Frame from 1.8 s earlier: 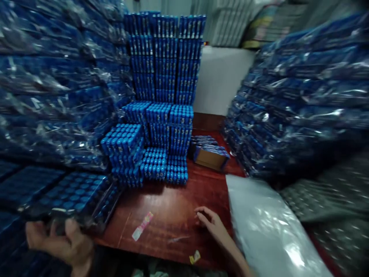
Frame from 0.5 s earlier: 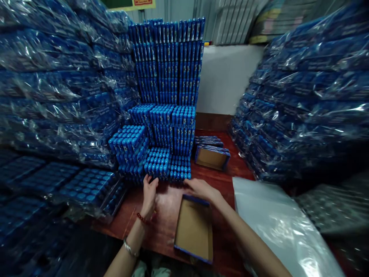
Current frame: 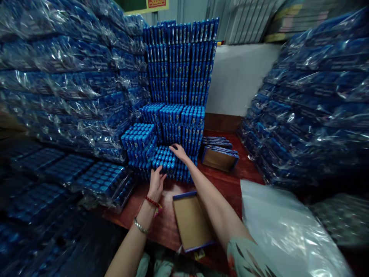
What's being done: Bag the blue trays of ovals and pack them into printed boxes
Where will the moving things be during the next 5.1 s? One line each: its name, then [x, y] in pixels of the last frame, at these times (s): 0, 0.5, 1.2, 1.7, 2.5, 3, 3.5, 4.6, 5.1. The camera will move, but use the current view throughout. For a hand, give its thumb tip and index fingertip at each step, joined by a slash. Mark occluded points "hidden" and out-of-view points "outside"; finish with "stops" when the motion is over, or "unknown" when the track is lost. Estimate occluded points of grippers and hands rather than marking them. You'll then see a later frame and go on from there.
printed cardboard display box: [192, 221] [192, 221] [192, 221] [196, 225] [191, 225] [191, 235] stops
tray of blue ovals: [164, 158] [173, 166] [195, 220] [194, 222] [191, 221] [192, 231] stops
clear plastic bag: [285, 231] [285, 231] [285, 231] [285, 231] [285, 231] [285, 231] [290, 244] [226, 213] [205, 193]
left hand: [161, 166]/[159, 164] [166, 171]/[169, 172] [192, 245]/[183, 219] [189, 253]/[188, 215] [155, 263]/[152, 272] unknown
right hand: [170, 146]/[171, 146] [174, 154]/[176, 154] [190, 193]/[189, 193] [192, 194]/[191, 192] [196, 196]/[195, 195] [209, 207]/[207, 201] [281, 241]/[281, 249] [226, 196]/[222, 197] [224, 195]/[217, 188]

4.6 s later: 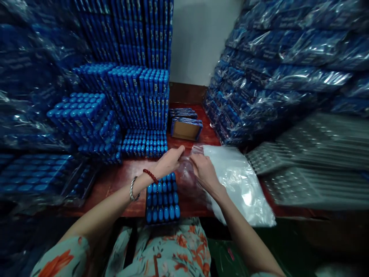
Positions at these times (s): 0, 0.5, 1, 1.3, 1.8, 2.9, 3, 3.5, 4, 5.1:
printed cardboard display box: [163, 202] [163, 202] [163, 202] [163, 202] [163, 202] [162, 208] [162, 208] [153, 175] [152, 159] [148, 158]
tray of blue ovals: [162, 199] [162, 199] [162, 199] [162, 199] [162, 199] [162, 206] [162, 206] [152, 165] [149, 147] [144, 144]
clear plastic bag: [189, 175] [170, 163] [159, 154] [160, 161] [160, 160] [163, 192] [163, 196] [152, 167] [149, 148] [146, 144]
thin clear peel-off strip: hidden hidden hidden hidden hidden hidden hidden hidden [152, 130] [201, 105]
left hand: [182, 158]/[183, 157] [145, 166]/[152, 167] [142, 171]/[144, 172] [145, 177]/[146, 181] [145, 186]/[147, 185] unknown
right hand: [191, 161]/[187, 163] [189, 160]/[183, 156] [175, 166]/[172, 167] [173, 176]/[170, 180] [174, 185]/[172, 181] [182, 232]/[177, 231] [179, 234]/[177, 238] [180, 158]/[180, 163] [172, 125]/[179, 122] [234, 80]/[225, 82]

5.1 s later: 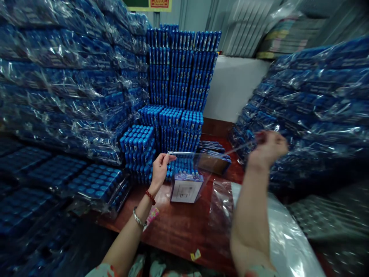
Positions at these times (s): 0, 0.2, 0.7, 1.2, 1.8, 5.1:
printed cardboard display box: [186, 189] [183, 186] [181, 192] [188, 193] [181, 194] outside
tray of blue ovals: [187, 175] [185, 173] [180, 178] [188, 186] [181, 188] outside
clear plastic bag: [188, 175] [186, 175] [186, 180] [191, 189] [181, 191] outside
left hand: [170, 154]/[173, 158] [168, 153]/[172, 157] [176, 168]/[179, 173] [177, 199]/[183, 199] [166, 192]/[171, 194] [5, 147]/outside
right hand: [271, 135]/[262, 135] [289, 174]/[284, 178] [186, 184]/[180, 171] [218, 177]/[210, 174] [196, 185]/[197, 187] unknown

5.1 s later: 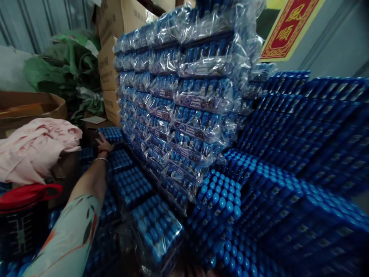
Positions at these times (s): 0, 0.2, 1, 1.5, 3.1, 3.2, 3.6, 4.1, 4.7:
left hand: [116, 145]/[100, 135] [114, 141]/[95, 135] outside unknown

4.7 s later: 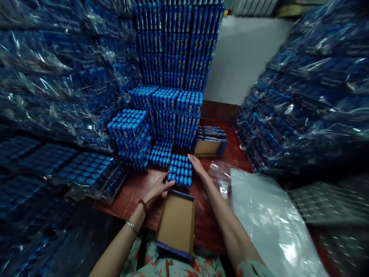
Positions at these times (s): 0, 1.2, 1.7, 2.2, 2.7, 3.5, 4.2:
tray of blue ovals: [180, 171] [181, 218] [182, 213] stops
clear plastic bag: [220, 185] [220, 185] [221, 185] [228, 208] [230, 210] [210, 164] [187, 183]
left hand: [174, 180]/[172, 172] [177, 213]/[173, 192] [179, 205]/[175, 188] [206, 207]/[213, 197] [213, 195]/[211, 193] [177, 144]/[175, 146] [165, 193]/[165, 201]
right hand: [188, 155]/[187, 156] [184, 195]/[182, 187] [220, 201]/[217, 205] unknown

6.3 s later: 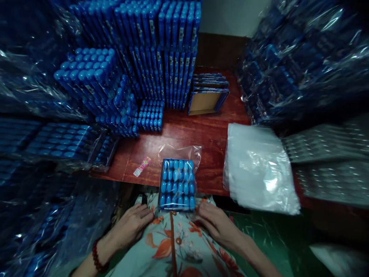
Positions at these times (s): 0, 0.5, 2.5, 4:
printed cardboard display box: [177, 188] [176, 156] [157, 146] [177, 144]
tray of blue ovals: [177, 184] [175, 145] [157, 126] [177, 129]
clear plastic bag: [179, 176] [181, 138] [171, 126] [181, 140]
thin clear peel-off strip: hidden [181, 119] [323, 107] hidden
left hand: [148, 218]/[151, 223] [148, 123]/[150, 127] [135, 97]/[141, 104] [160, 149]/[167, 151]
right hand: [199, 216]/[199, 222] [223, 120]/[225, 128] unknown

